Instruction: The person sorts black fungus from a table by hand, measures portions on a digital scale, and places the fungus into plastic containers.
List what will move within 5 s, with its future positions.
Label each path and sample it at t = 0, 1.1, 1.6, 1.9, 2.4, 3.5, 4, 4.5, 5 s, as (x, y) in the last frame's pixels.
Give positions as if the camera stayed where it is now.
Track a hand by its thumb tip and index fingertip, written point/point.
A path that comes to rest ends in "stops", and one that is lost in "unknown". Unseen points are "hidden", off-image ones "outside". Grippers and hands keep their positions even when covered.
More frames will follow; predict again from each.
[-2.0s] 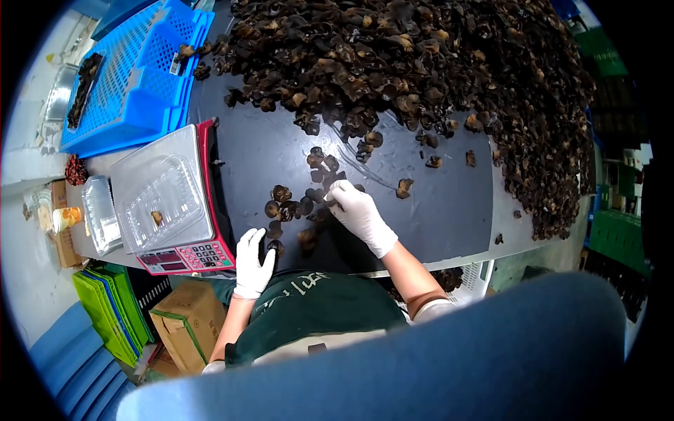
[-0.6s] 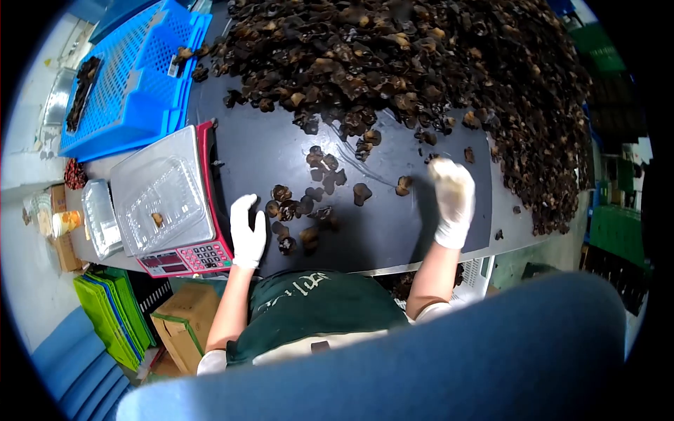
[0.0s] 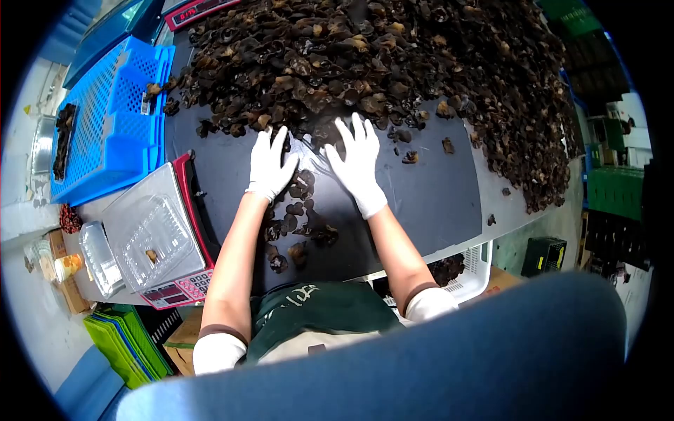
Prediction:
large handful of black fungus: (296, 221) (289, 235) (292, 229) (283, 226) (210, 230) (152, 244) stops
left hand: (293, 156)/(282, 130) (260, 239)/(266, 233) (285, 268)/(238, 232) (299, 247)/(257, 212) (202, 241)/(189, 235) (133, 256)/(119, 255) (104, 270)/(99, 271) (106, 266)/(109, 269) (106, 265)/(110, 268)
right hand: (332, 147)/(340, 121) (309, 265)/(294, 251) (324, 258)/(316, 203) (281, 245)/(267, 214) (196, 256)/(172, 249) (200, 216)/(186, 187) (278, 188)/(272, 168) (289, 181)/(284, 164) (287, 191)/(282, 175)

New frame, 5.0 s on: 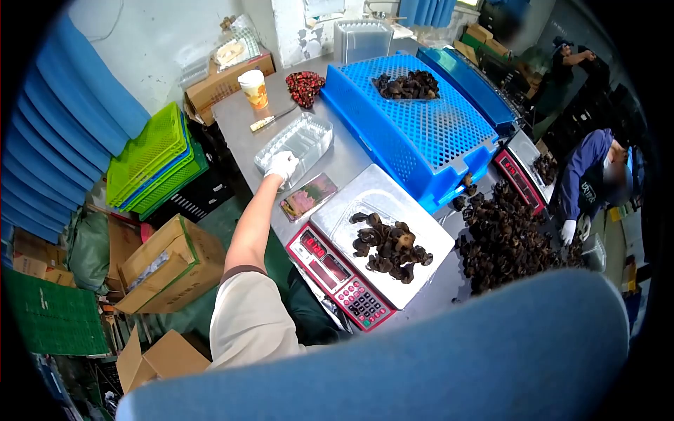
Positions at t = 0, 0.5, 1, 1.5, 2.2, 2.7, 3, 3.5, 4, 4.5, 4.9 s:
left hand: (298, 160)/(293, 165) (298, 161)/(294, 165) (297, 162)/(293, 166) (298, 162)/(293, 166) (317, 173)/(316, 167) (329, 197)/(314, 183) (322, 207)/(315, 183) (318, 207)/(313, 186) (322, 198)/(319, 173) (405, 357)/(424, 344) (417, 342)/(424, 342)
right hand: (458, 331)/(465, 322) (456, 331)/(463, 322) (462, 331)/(468, 324) (459, 331)/(465, 324) (459, 330)/(464, 324) (459, 329)/(465, 323) (459, 330)/(465, 323) (458, 330)/(465, 323) (459, 328)/(467, 322) (452, 314)/(466, 300) (476, 361)/(479, 352)

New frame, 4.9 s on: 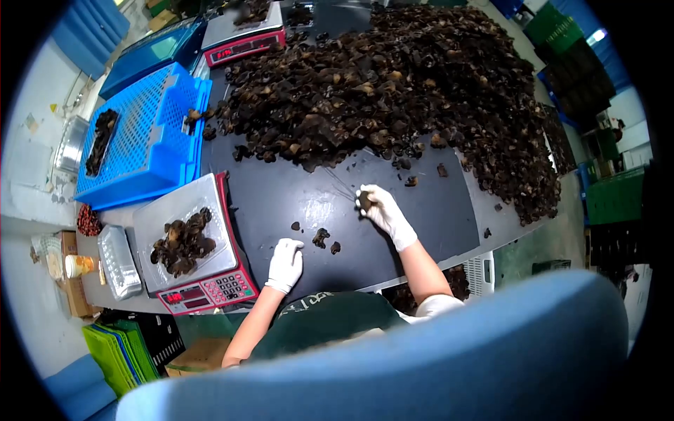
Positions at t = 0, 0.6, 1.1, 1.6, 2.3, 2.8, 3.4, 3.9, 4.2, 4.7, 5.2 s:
small bunch of black fungus: (324, 239) (324, 241) (334, 243) (328, 246) (320, 245) (324, 249) (325, 251) (324, 251) (321, 253) (315, 254) (306, 242)
left hand: (299, 253)/(301, 247) (298, 227)/(293, 226) (322, 241)/(317, 237) (314, 239)/(315, 240) (320, 243)/(320, 245) (320, 245)/(323, 245) (317, 249)/(319, 244) (319, 249)/(318, 246) (320, 248)/(317, 247) (318, 244)/(309, 252) (292, 229)/(287, 242)
right hand: (369, 196)/(362, 188) (338, 258)/(335, 247) (342, 244)/(338, 237) (346, 231)/(346, 240) (327, 245)/(324, 246) (330, 244)/(324, 245) (330, 248)/(326, 252) (328, 249)/(325, 253) (326, 251)/(322, 253) (321, 257)/(318, 258) (314, 250)/(309, 248)

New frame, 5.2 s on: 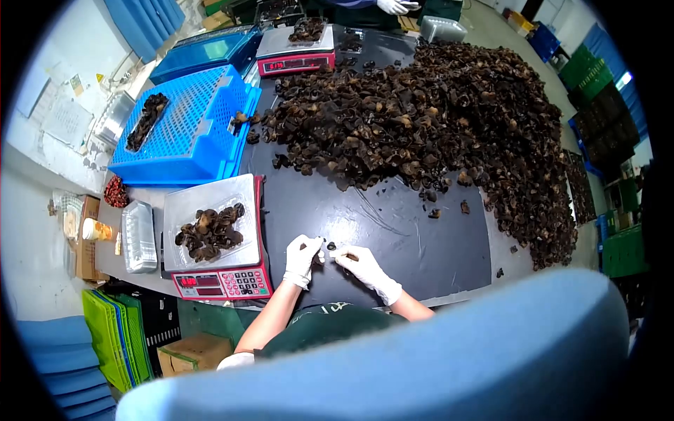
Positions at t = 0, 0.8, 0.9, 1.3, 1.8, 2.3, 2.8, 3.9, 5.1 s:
small bunch of black fungus: (329, 254) (326, 264) (323, 264) (320, 275) (192, 237) hidden hidden hidden hidden
left hand: (319, 237)/(312, 248) (339, 270)/(346, 258) (324, 256)/(337, 251) (320, 258)/(327, 253) (193, 235)/(186, 226) (314, 270)/(309, 249) (294, 258)/(289, 241) (339, 243)/(335, 214) (327, 254)/(329, 245)
right hand: (336, 261)/(331, 258) (323, 254)/(321, 250) (324, 254)/(320, 243) (316, 249)/(313, 246) (325, 255)/(324, 253) (390, 341)/(393, 339) (383, 255)/(390, 253) (369, 248)/(368, 227) (373, 209)/(385, 189)

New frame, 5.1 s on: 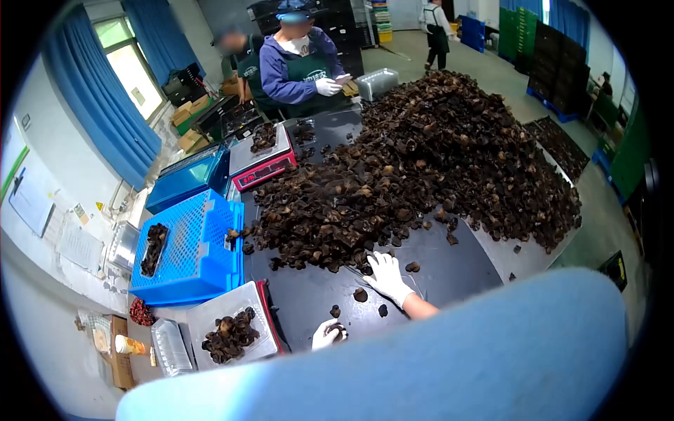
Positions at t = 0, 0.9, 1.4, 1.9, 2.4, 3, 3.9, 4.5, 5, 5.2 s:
few black fungus pieces: (338, 332) (318, 317) (345, 310) (324, 343) (232, 326) hidden hidden hidden hidden hidden
small clump of black fungus: hidden hidden hidden hidden hidden hidden (380, 309) (377, 311) (355, 335) (353, 348)
left hand: (336, 329)/(337, 321) (311, 310)/(314, 307) (328, 318)/(341, 314) (320, 331)/(328, 329) (255, 322)/(242, 309) (316, 352)/(305, 330) (252, 348)/(215, 310) (340, 317)/(338, 304) (348, 327)/(358, 325) (350, 340)/(360, 339)
right hand: (365, 278)/(369, 257) (363, 283)/(362, 277) (344, 309)/(344, 305) (333, 341)/(325, 323) (345, 341)/(339, 333) (346, 352)/(339, 344) (387, 292)/(385, 287) (376, 316)/(377, 308) (351, 314)/(344, 306) (363, 272)/(361, 262)

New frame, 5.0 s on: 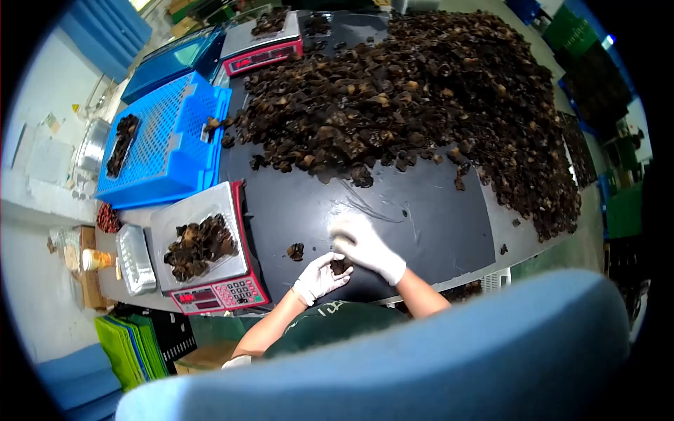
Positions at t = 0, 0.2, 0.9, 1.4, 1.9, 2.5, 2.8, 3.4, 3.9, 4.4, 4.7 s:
small clump of black fungus: (338, 266) (334, 282) (299, 257) (176, 248) hidden hidden hidden hidden hidden hidden hidden
black fungus piece: hidden hidden hidden hidden hidden hidden (174, 270) (294, 265) (335, 249) stops
left hand: (330, 254)/(343, 254) (331, 270)/(342, 271) (300, 258)/(299, 250) (180, 246)/(174, 238) (139, 261)/(143, 253) (183, 274)/(171, 258) (178, 272)/(171, 264) (287, 260)/(284, 251) (266, 263)/(261, 250) (199, 253)/(192, 248) (189, 252)/(185, 249)
right hand: (339, 242)/(334, 231) (359, 192)/(360, 179) (359, 214)/(355, 212) stops

